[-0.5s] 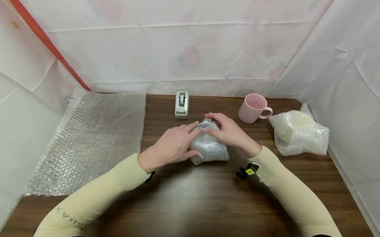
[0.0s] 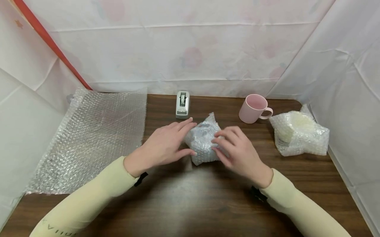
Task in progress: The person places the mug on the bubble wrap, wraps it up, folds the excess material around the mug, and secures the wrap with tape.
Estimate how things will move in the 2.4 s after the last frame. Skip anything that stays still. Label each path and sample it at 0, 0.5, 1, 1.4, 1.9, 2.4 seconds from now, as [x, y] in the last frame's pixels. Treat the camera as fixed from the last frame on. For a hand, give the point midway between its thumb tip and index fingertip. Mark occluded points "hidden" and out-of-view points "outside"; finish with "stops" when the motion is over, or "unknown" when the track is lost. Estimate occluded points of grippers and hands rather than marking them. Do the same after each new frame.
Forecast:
blue mug: [204, 140] [204, 140] [205, 139] [209, 138] [224, 138] [243, 141]
bubble wrap sheet: [204, 140] [203, 140] [203, 139] [208, 138] [223, 138] [242, 141]
left hand: [191, 138] [169, 141] [141, 138] [129, 142] [129, 146] [130, 146]
right hand: [207, 145] [198, 147] [200, 145] [208, 144] [222, 145] [243, 150]

